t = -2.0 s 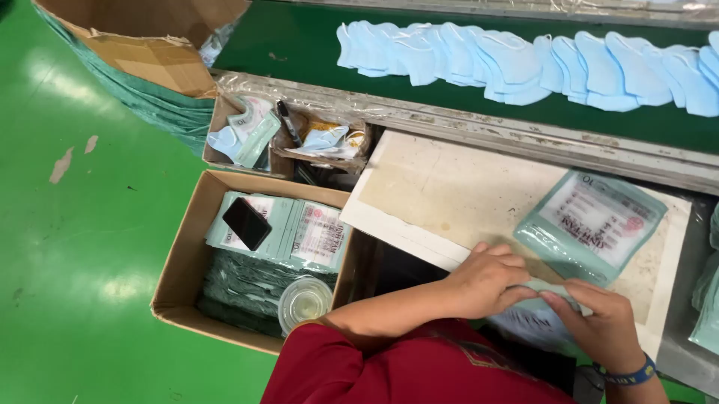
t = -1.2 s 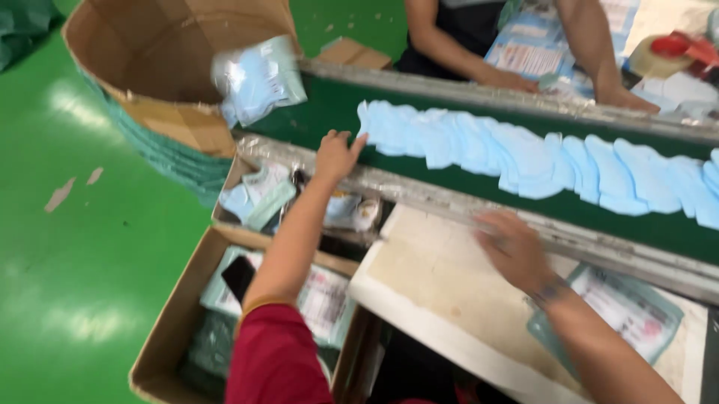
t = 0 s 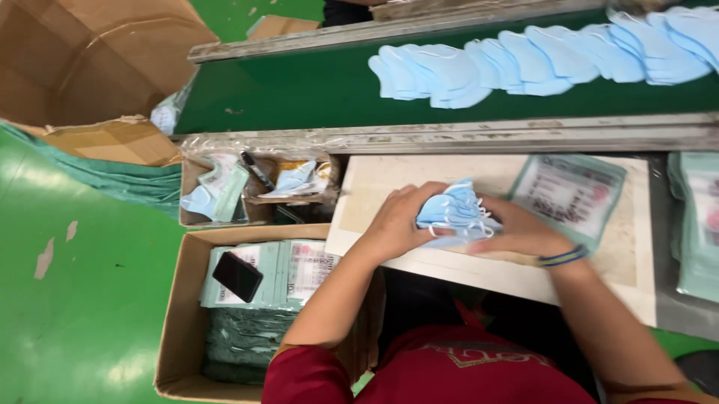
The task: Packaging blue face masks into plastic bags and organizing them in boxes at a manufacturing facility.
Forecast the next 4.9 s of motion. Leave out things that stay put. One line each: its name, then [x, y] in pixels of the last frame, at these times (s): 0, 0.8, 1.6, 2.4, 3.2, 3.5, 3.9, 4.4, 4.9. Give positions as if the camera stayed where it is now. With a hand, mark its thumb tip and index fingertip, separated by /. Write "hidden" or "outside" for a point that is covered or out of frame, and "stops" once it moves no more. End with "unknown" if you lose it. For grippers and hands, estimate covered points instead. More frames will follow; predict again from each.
stack of blue face masks: [455, 213] [457, 232] [527, 282] [491, 223] [519, 245] [534, 315] [522, 307] [533, 300] [535, 301]
printed green plastic bag: [565, 199] [565, 199] [570, 181] [576, 205] [518, 245] [532, 312] [525, 301] [534, 292] [538, 292]
left hand: [445, 236]/[447, 191] [446, 237]/[445, 211] [522, 282]/[542, 232] [500, 225]/[501, 211] [505, 265]/[514, 271] [506, 328]/[517, 321] [507, 288]/[504, 277] [497, 278]/[489, 274] [502, 272]/[499, 258]
right hand: [472, 254]/[462, 204] [469, 241]/[468, 221] [556, 230]/[560, 223] [511, 225]/[513, 200] [490, 296]/[486, 252] [522, 323]/[522, 300] [526, 283]/[528, 270] [578, 265]/[579, 258] [561, 265]/[563, 260]

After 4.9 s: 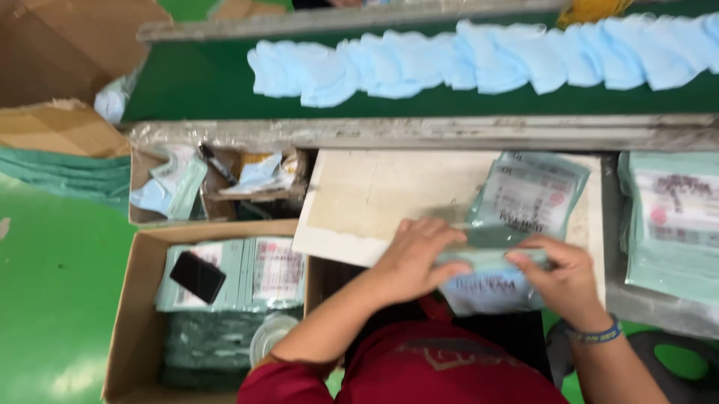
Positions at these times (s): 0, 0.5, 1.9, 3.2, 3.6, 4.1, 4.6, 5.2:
stack of blue face masks: [492, 290] [433, 236] hidden hidden hidden hidden hidden hidden
printed green plastic bag: [494, 281] [431, 237] [106, 85] stops
stack of blue face masks: [295, 72] [295, 72] [390, 213] [403, 294] [480, 307] [448, 257] [458, 223] [470, 298]
printed green plastic bag: [528, 200] [528, 200] [528, 200] [528, 200] [514, 195] [510, 229] [471, 218] [463, 283]
left hand: [461, 263]/[458, 249] [395, 209]/[405, 200] [384, 229]/[377, 191] [396, 279]/[408, 255] [459, 305]/[480, 282] [435, 259]/[440, 250] [447, 247]/[446, 234] [447, 264]/[440, 235]
right hand: [516, 255]/[517, 250] [515, 206]/[505, 211] [412, 251]/[402, 195] [484, 260]/[482, 240] [506, 246]/[509, 245] [490, 244]/[478, 235] [436, 267]/[435, 232] [471, 270]/[473, 261]

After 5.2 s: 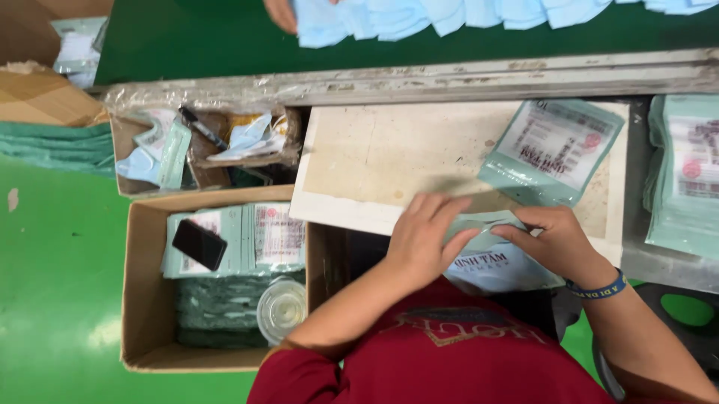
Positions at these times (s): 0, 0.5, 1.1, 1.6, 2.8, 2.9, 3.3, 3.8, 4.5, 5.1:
stack of blue face masks: [494, 264] [493, 263] [122, 22] [74, 68] [74, 68] [74, 68] [74, 68] [74, 68] hidden hidden
printed green plastic bag: [494, 254] [493, 259] [126, 18] [73, 63] stops
stack of blue face masks: hidden [400, 3] [400, 3] outside [433, 205] [433, 206] [431, 190] [410, 199] [432, 212] [442, 213]
left hand: [474, 232]/[466, 201] [476, 245]/[469, 237] [332, 70]/[326, 70] [444, 3]/outside [419, 210]/[421, 179] [422, 197]/[428, 175] [419, 207]/[418, 162] [412, 226]/[400, 171] [426, 215]/[419, 178] [429, 214]/[430, 185]
right hand: [497, 235]/[499, 225] [517, 231]/[516, 222] [462, 40]/[469, 15] [434, 50]/[445, 18] [449, 193]/[455, 182] [430, 195]/[439, 183] [446, 221]/[442, 118] [427, 240]/[429, 158] [445, 224]/[442, 185] [447, 226]/[446, 197]

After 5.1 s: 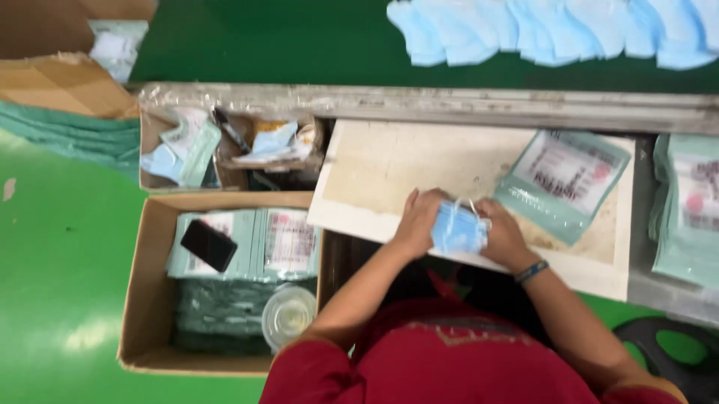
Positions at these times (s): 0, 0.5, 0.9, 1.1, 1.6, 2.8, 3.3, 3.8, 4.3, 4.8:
stack of blue face masks: [460, 229] [473, 266] [518, 270] [518, 273] [518, 279] [527, 220] [541, 292] [454, 198] [85, 43] hidden
printed green plastic bag: [564, 180] [564, 180] [564, 180] [564, 180] [568, 186] [517, 225] [541, 286] [453, 191] [88, 43] [125, 41]
stack of blue face masks: [442, 30] [442, 30] [442, 30] [442, 30] [442, 30] [442, 30] [442, 30] [442, 30] [442, 30] [435, 8]
left hand: [445, 230]/[449, 202] [450, 281]/[464, 245] [505, 269]/[525, 224] [510, 272]/[520, 235] [512, 278]/[524, 226] [494, 231]/[510, 230] [518, 254]/[516, 219] [401, 182]/[410, 170] [392, 56]/[366, 62] [430, 24]/[392, 2]
right hand: [463, 244]/[463, 215] [494, 248]/[492, 235] [543, 220]/[547, 220] [544, 221]/[549, 214] [550, 204]/[540, 188] [481, 268]/[477, 221] [530, 249]/[522, 242] [534, 182]/[534, 163] [481, 47]/[493, 46] [485, 25]/[488, 19]

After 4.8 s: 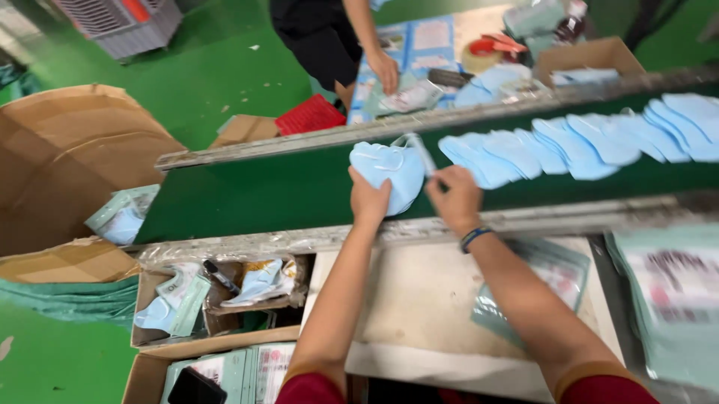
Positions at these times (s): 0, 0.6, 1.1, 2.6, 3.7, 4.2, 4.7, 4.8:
stack of blue face masks: [388, 174] [434, 319] [432, 368] outside [476, 367] [495, 338] outside outside
printed green plastic bag: [534, 286] [534, 286] [534, 286] [534, 286] [529, 350] [520, 339] outside outside
left hand: [388, 181]/[355, 166] [446, 352]/[386, 273] [436, 369]/[421, 329] [422, 397]/[426, 370] [470, 368]/[469, 355] [486, 356]/[491, 342] unknown
right hand: [431, 183]/[433, 178] [456, 334]/[461, 284] [443, 357]/[435, 321] [537, 361]/[534, 340] [511, 355]/[505, 333] [486, 378]/[480, 342] outside outside

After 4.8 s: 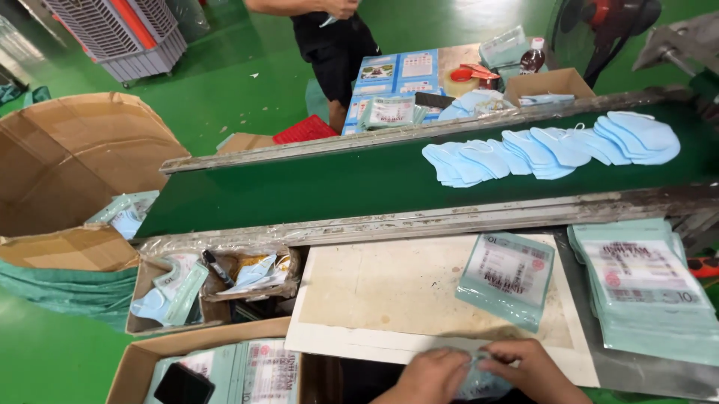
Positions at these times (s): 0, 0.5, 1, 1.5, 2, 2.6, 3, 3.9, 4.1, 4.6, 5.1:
stack of blue face masks: [483, 379] [481, 371] [490, 369] [270, 177] [240, 188] stops
printed green plastic bag: [481, 376] [480, 361] [485, 358] [268, 189] [248, 188] stops
stack of blue face masks: [469, 162] [469, 162] [469, 162] [469, 162] [474, 145] [460, 136] [434, 231] [410, 296] [412, 316] [418, 313] [422, 314]
left hand: [461, 373]/[463, 361] [458, 342]/[448, 340] [452, 350]/[439, 353] [270, 237]/[275, 237] [456, 161]/[429, 161] [453, 155]/[427, 135] [429, 239]/[424, 220] [402, 313]/[394, 286] [406, 325]/[400, 290] [415, 321]/[408, 298] [414, 317]/[408, 287]
right hand: [482, 370]/[481, 359] [487, 334]/[492, 333] [499, 327]/[497, 316] [479, 216]/[488, 193] [488, 166]/[509, 156] [456, 179]/[461, 156] [449, 263]/[464, 230] [426, 316]/[425, 271] [424, 336]/[418, 284] [430, 329]/[427, 288] [432, 321]/[430, 301]

